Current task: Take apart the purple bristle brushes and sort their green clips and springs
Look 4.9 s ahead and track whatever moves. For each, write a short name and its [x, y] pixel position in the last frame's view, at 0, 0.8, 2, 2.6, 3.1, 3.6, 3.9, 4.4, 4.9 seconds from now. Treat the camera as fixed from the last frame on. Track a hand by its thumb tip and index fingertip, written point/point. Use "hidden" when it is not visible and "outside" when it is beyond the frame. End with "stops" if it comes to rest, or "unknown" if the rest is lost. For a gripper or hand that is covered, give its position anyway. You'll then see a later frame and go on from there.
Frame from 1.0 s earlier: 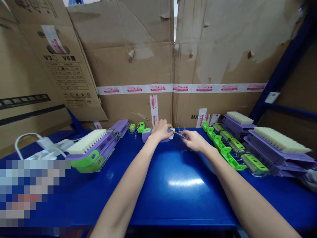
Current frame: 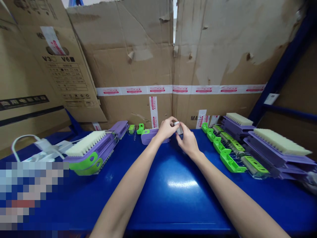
purple bristle brush: [153, 137] [154, 137] [163, 141] [159, 137] [159, 137] [159, 137] [159, 137] [160, 136] [163, 141]
small white and green brush insert: [178, 127] [179, 130] [174, 128] [133, 121] hidden hidden hidden [127, 137] [127, 137]
clear plastic cover: [181, 134] [180, 134] [173, 128] [133, 122] hidden hidden hidden [127, 139] [127, 139]
green U-shaped clip: [146, 132] [144, 132] hidden [152, 131] [152, 131] [152, 131] [152, 131] [150, 137] [152, 146]
left hand: [179, 123]/[179, 123] [169, 125]/[165, 128] [176, 132]/[177, 125] [136, 119]/[132, 122] [131, 128]/[127, 128] [135, 134]/[132, 130] [132, 135]/[129, 131] [161, 132]/[158, 127] [160, 144]/[161, 133]
right hand: [178, 133]/[179, 123] [180, 133]/[181, 131] [179, 132]/[179, 120] [166, 144]/[161, 136] [169, 143]/[162, 136] [168, 143]/[162, 136] [169, 143]/[163, 135] [171, 142]/[163, 132] [170, 146]/[172, 128]

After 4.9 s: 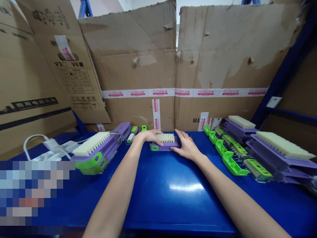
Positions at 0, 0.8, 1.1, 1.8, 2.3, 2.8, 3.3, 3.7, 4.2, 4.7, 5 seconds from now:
purple bristle brush: [165, 142] [170, 140] [172, 137] [173, 136] [175, 135] [180, 132] [177, 136] [171, 139] stops
green U-shaped clip: [155, 147] [160, 143] [157, 135] [154, 140] [155, 143] stops
metal coil spring: hidden hidden hidden hidden [160, 136] [147, 122] [139, 124] [143, 122] [163, 138] [168, 136] [166, 136]
small flat green plastic piece: hidden hidden hidden hidden hidden [158, 126] [143, 140] [159, 139] [178, 138] stops
left hand: [163, 145]/[164, 135] [161, 145]/[161, 131] [162, 140]/[157, 129] [158, 143]/[157, 134] [159, 140]/[161, 138] [140, 123]/[140, 121] [131, 117]/[131, 119] [138, 118]/[135, 122] [156, 128]/[154, 128] [164, 136]/[162, 135] [160, 131]/[159, 137]
right hand: [172, 147]/[174, 130] [176, 145]/[179, 130] [178, 143]/[182, 129] [182, 136]/[186, 123] [184, 135]/[188, 124] [187, 132]/[192, 124] [183, 135]/[188, 127] [174, 146]/[179, 128] [174, 136]/[176, 127] [178, 131]/[179, 127] [178, 131]/[179, 124]

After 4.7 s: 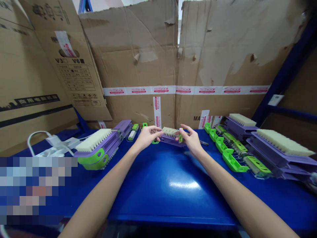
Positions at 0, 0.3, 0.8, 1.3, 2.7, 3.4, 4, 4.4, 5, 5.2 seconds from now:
metal coil spring: [169, 133] [168, 133] [145, 119] [134, 119] hidden [136, 136] stops
small flat green plastic piece: [180, 138] [180, 136] [183, 131] [183, 130] [185, 129] [176, 134] hidden hidden hidden [131, 133]
left hand: [165, 133]/[163, 132] [161, 128]/[160, 134] [143, 121]/[142, 123] [138, 128]/[134, 125] [157, 130]/[154, 126] [176, 142]/[174, 132] [133, 131]/[131, 131] [134, 132]/[131, 133] [140, 131]/[137, 129] [152, 139]/[155, 134]
right hand: [179, 128]/[180, 124] [178, 128]/[180, 122] [180, 128]/[182, 122] [180, 129]/[181, 123] [182, 127]/[183, 122] [174, 132]/[174, 126] [175, 138]/[174, 127] stops

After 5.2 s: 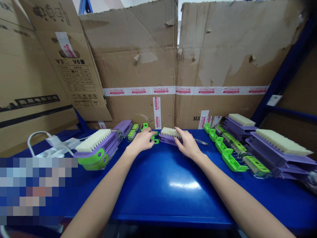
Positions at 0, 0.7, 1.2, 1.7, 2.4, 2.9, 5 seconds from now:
purple bristle brush: [170, 136] [170, 136] [170, 136] [170, 136] [172, 138] [172, 137] [120, 120]
purple bristle brush: [97, 145] [97, 145] [97, 145] [97, 145] [97, 145] [97, 145] [104, 141]
green U-shaped clip: [155, 138] [145, 137] [143, 136] stops
left hand: [152, 139]/[155, 134] [140, 142]/[140, 141] [139, 140]/[138, 138] [139, 138]/[139, 134] [168, 136]/[161, 131] [175, 143]/[165, 129] [125, 121]/[111, 117]
right hand: [176, 138]/[174, 128] [176, 138]/[175, 128] [176, 138]/[175, 127] [176, 140]/[177, 126] [181, 132]/[180, 126] [179, 134]/[177, 128] [184, 131]/[182, 125]

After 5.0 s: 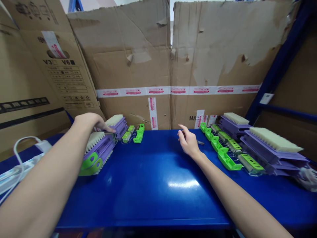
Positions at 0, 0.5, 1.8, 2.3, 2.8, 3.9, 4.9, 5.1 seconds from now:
purple bristle brush: [97, 145] [104, 132] [167, 143] [165, 144] [169, 139] [165, 137] [162, 136] [160, 134]
thin metal pry tool: [200, 143] [200, 143] hidden hidden hidden hidden [183, 137] [182, 136]
small white and green brush insert: hidden hidden hidden hidden hidden [177, 139] [175, 137] [172, 134]
left hand: [119, 124]/[104, 119] [123, 123]/[118, 112] [171, 152]/[172, 138] [173, 153]/[171, 139] [177, 146]/[172, 128] [171, 146]/[173, 131] [172, 144]/[169, 129] [171, 142]/[168, 129]
right hand: [179, 132]/[177, 125] [178, 132]/[177, 126] [176, 151]/[173, 136] [177, 151]/[172, 137] [176, 133]/[175, 125] unknown

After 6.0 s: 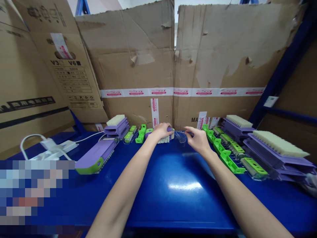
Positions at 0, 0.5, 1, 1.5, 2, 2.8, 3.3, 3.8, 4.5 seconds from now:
thin metal pry tool: [182, 132] [180, 135] [186, 132] [193, 137] hidden hidden hidden hidden hidden
small white and green brush insert: [172, 134] [172, 135] [171, 131] [175, 127] [183, 132] [181, 135] stops
left hand: [173, 132]/[171, 129] [174, 133]/[173, 129] [174, 131]/[171, 129] [177, 128]/[175, 126] [183, 128]/[181, 126] [183, 131]/[179, 132] [181, 132]/[178, 132] [182, 133]/[180, 132] [168, 135]/[163, 131]
right hand: [186, 133]/[183, 128] [184, 139]/[180, 130] [189, 137]/[185, 129] [195, 141]/[194, 133] [187, 137]/[185, 128] [183, 138]/[183, 131] [183, 138]/[183, 131] [183, 139]/[184, 130] [184, 135]/[186, 130]

